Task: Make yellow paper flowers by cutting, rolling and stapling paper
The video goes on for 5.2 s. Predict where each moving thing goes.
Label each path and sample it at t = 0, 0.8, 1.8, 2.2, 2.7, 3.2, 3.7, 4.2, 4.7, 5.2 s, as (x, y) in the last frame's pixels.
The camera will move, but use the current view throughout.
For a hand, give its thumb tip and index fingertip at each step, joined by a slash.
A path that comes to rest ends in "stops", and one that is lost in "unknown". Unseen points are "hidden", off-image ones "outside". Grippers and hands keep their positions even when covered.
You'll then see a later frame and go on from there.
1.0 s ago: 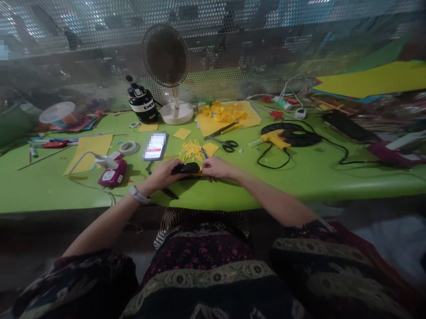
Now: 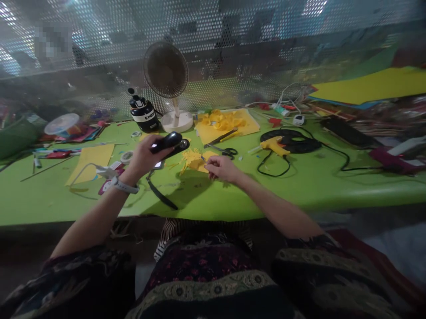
black stapler: (170, 144) (211, 129) (202, 128) stops
folded yellow paper flower: (199, 166) (205, 154) (193, 157) (192, 158) (195, 160) (195, 159) (194, 159) (195, 159) (196, 161) (196, 164)
left hand: (172, 150)/(166, 142) (208, 132)/(209, 125) (193, 154)/(195, 158) (194, 156)/(196, 160) (195, 159)/(197, 163) (195, 159)/(197, 163) (195, 158)/(197, 162) (194, 158)/(196, 162) (196, 161)/(198, 165) (196, 163)/(198, 169)
right hand: (204, 169)/(208, 171) (207, 157)/(212, 162) (199, 159)/(200, 162) (197, 160)/(200, 163) (198, 160)/(201, 164) (198, 159)/(201, 165) (197, 160)/(200, 165) (198, 161)/(201, 165) (201, 165)/(203, 167) (198, 170)/(199, 166)

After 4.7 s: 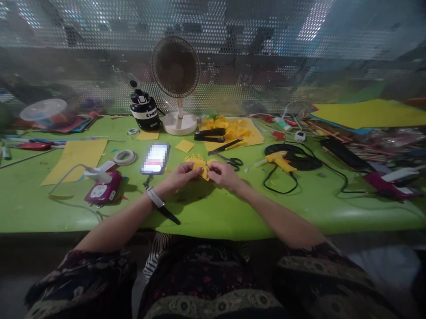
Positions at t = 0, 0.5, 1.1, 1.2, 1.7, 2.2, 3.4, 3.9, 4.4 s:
folded yellow paper flower: (202, 169) (201, 172) (203, 175) (203, 175) (204, 177) (204, 178) (203, 165) stops
left hand: (203, 170)/(203, 174) (202, 172)/(202, 178) (204, 174)/(204, 180) (204, 177)/(206, 179) (207, 184)/(207, 182) (207, 183)/(208, 183) (199, 169)/(201, 161) (198, 168)/(201, 165) (198, 169)/(201, 165)

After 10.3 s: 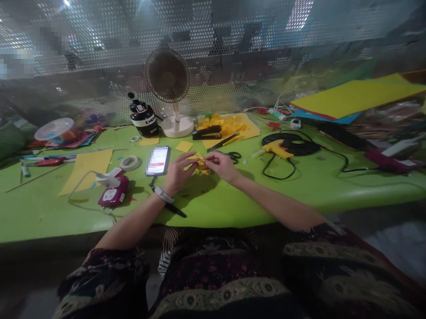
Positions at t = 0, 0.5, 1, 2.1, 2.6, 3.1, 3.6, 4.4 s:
left hand: (196, 164)/(199, 160) (200, 168)/(202, 164) (200, 164)/(200, 161) (198, 163)/(200, 161) (195, 162)/(196, 161) (196, 163)/(197, 161) (199, 167)/(201, 163) (196, 167)/(198, 169)
right hand: (202, 163)/(205, 161) (203, 167)/(202, 162) (207, 160)/(203, 161) (211, 156)/(206, 157) (213, 155)/(207, 155) (211, 157)/(206, 157) (207, 163)/(202, 162) (206, 165)/(201, 164)

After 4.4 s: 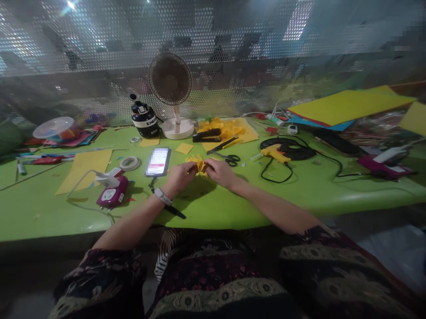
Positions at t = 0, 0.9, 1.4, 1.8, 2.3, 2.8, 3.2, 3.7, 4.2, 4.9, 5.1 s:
folded yellow paper flower: (200, 166) (198, 165) (199, 163) (199, 163) (200, 165) (201, 162) (209, 152) (210, 152) hidden hidden hidden
left hand: (196, 168)/(197, 171) (196, 166)/(196, 171) (200, 178)/(200, 160) (200, 172)/(201, 159) (199, 169)/(199, 157) (195, 164)/(193, 155) (190, 166)/(187, 168) (184, 167)/(183, 169) (183, 169)/(184, 171) (185, 176)/(185, 178) (185, 175)/(185, 178)
right hand: (205, 167)/(200, 166) (202, 168)/(197, 166) (201, 182)/(193, 162) (204, 169)/(199, 165) (204, 162)/(198, 159) (207, 161)/(202, 160) (215, 156)/(210, 154) (217, 157)/(213, 152) (218, 161)/(215, 156) (232, 146)/(233, 148) (234, 145)/(234, 148)

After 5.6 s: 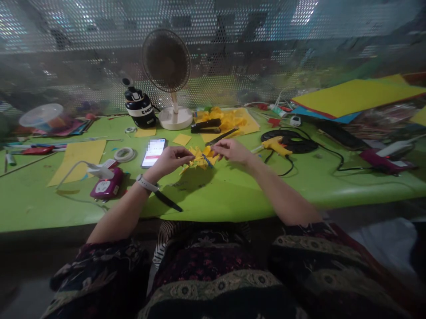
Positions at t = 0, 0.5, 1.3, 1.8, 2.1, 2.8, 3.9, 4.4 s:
small blue pen: (208, 161) (205, 157) (200, 160) (203, 158) hidden hidden (212, 152) (216, 151)
left hand: (194, 159)/(193, 159) (197, 163)/(196, 164) (197, 154)/(196, 157) (202, 166)/(200, 168) (202, 170)/(201, 171) (195, 159)/(196, 155) (195, 159)/(196, 155) (199, 166)/(201, 160)
right hand: (210, 148)/(212, 153) (201, 160)/(207, 160) (196, 169)/(199, 169) (201, 155)/(206, 157) (198, 161)/(206, 163) (210, 165)/(208, 160) (213, 155)/(212, 152) (202, 152)/(210, 155)

